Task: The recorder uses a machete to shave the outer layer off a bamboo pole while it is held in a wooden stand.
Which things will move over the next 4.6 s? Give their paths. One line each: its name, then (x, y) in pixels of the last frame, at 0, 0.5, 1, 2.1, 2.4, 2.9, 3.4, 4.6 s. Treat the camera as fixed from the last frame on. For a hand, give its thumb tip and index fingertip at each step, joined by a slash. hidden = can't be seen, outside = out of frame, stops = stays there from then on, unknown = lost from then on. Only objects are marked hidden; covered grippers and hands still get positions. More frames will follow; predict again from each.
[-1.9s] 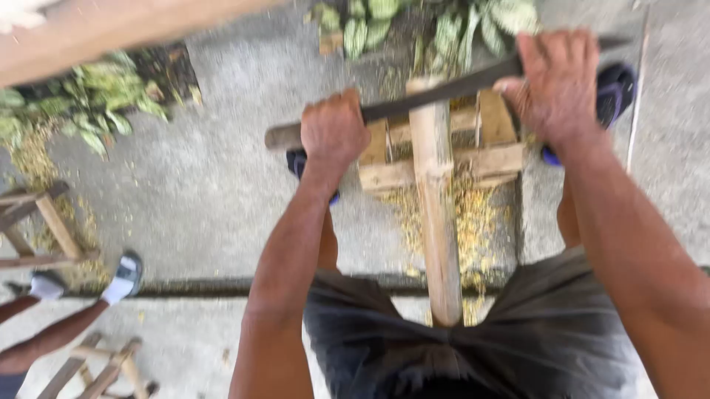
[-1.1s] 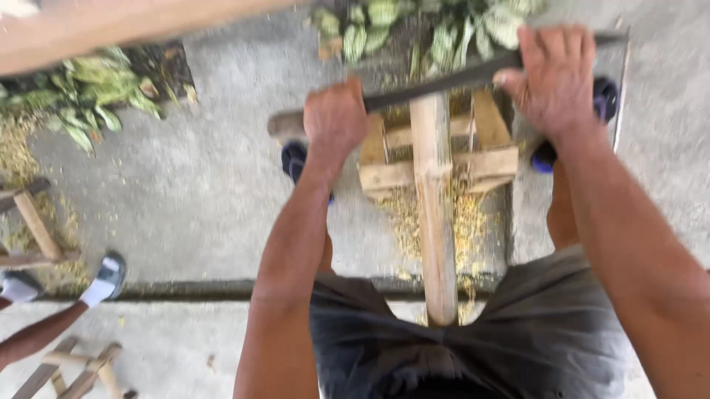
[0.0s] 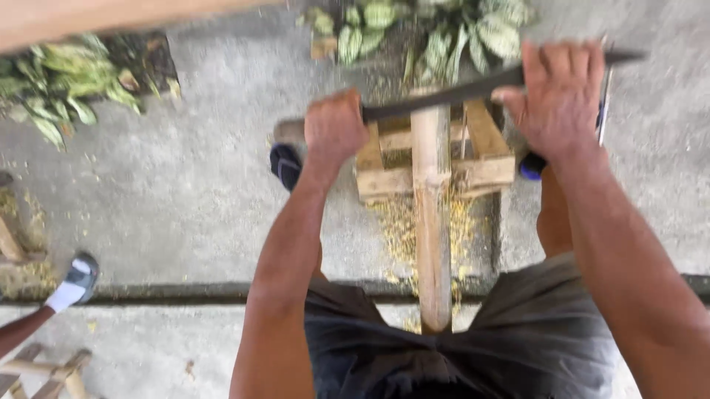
machete with wooden handle: (457, 93) (457, 94) (464, 96) (465, 91) (464, 92) (454, 98) (446, 101) (395, 259)
bamboo pole: (433, 208) (433, 208) (433, 208) (433, 208) (433, 208) (433, 208) (433, 208) (460, 228)
left hand: (354, 113)/(352, 112) (353, 110)/(354, 108) (361, 120)/(353, 117) (364, 111)/(355, 106) (359, 110)/(352, 108) (359, 107)/(351, 110) (356, 112)/(345, 113) (419, 304)/(411, 299)
right hand: (500, 97)/(537, 54) (502, 101)/(536, 60) (492, 104)/(534, 57) (503, 101)/(538, 58) (497, 100)/(538, 60) (497, 98)/(533, 61) (501, 105)/(532, 59) (443, 293)/(438, 266)

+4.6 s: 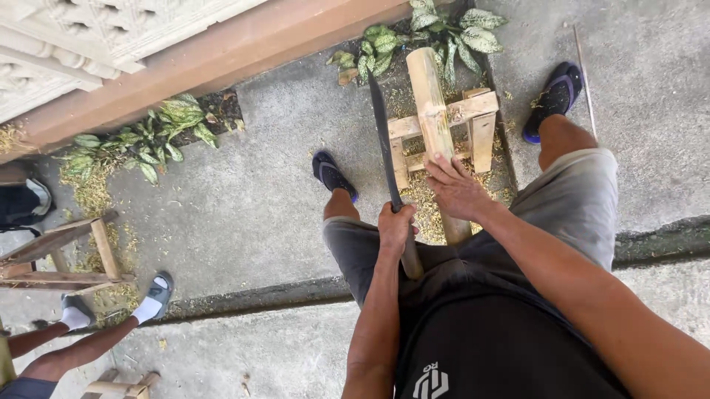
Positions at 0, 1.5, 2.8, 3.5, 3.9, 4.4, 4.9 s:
machete with wooden handle: (388, 166) (398, 87) (406, 81) (411, 97) (413, 97) (415, 78) (418, 100)
bamboo pole: (438, 144) (430, 159) stops
left hand: (414, 203)/(409, 207) (364, 114)/(352, 131) (375, 98)/(360, 111) (378, 108)/(359, 119) (377, 112)/(361, 124) (379, 92)/(359, 111) (378, 103)/(358, 118)
right hand: (435, 198)/(428, 178) (437, 71)/(447, 62) unknown

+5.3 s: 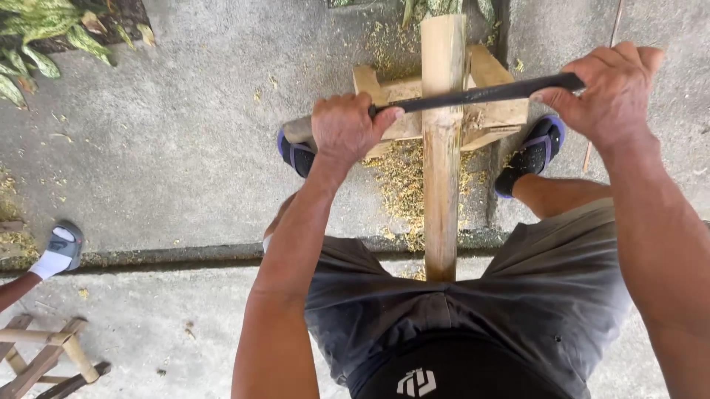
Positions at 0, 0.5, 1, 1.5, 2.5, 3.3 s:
machete with wooden handle: (455, 99) (453, 112) (433, 148) (352, 155) (363, 152) (372, 138)
bamboo pole: (442, 146) (442, 146) (442, 146) (433, 166) (435, 150) (443, 126)
left hand: (397, 109)/(363, 116) (401, 127)/(362, 132) (420, 218)/(400, 218) (393, 228)/(385, 223) (398, 211)/(388, 212) (405, 211)/(395, 209)
right hand: (545, 97)/(568, 92) (533, 119)/(555, 102) (465, 205)/(498, 174) (436, 232)/(421, 213) (411, 233)/(448, 207) (420, 233)/(449, 203)

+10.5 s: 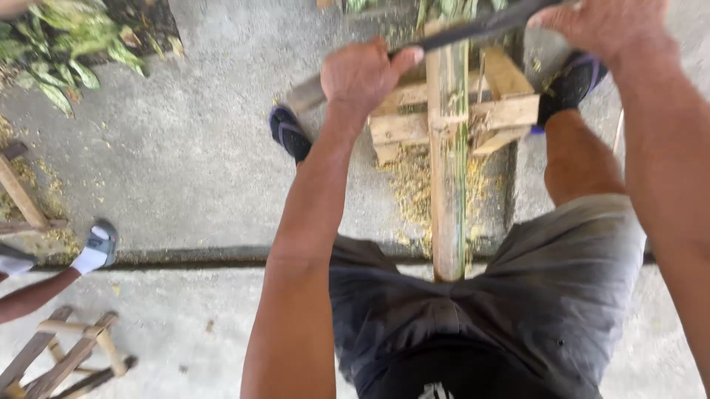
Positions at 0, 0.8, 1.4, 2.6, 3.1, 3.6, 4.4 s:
machete with wooden handle: (460, 32) (464, 103) (462, 114) (455, 25) (454, 29) (463, 47) (463, 31)
left hand: (417, 65)/(379, 82) (417, 114)/(380, 123) (416, 131)/(379, 139) (414, 45)/(375, 55) (411, 48)/(377, 59) (413, 58)/(377, 69) (412, 55)/(376, 65)

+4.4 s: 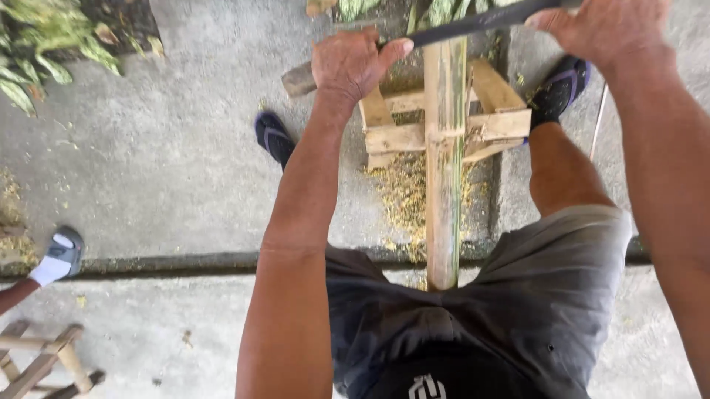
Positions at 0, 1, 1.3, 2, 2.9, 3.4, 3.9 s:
machete with wooden handle: (460, 27) (461, 13) (458, 54) (464, 85) (459, 79) (460, 113) (460, 24)
left hand: (410, 49)/(371, 59) (407, 50)/(369, 65) (405, 60)/(368, 72) (400, 94)/(367, 95) (402, 88)/(368, 96) (400, 123)/(368, 129) (409, 53)/(369, 66)
right hand: (532, 21)/(578, 7) (535, 22)/(589, 12) (528, 58)/(575, 47) (534, 100)/(577, 82) (532, 82)/(574, 73) (527, 117)/(567, 111) unknown

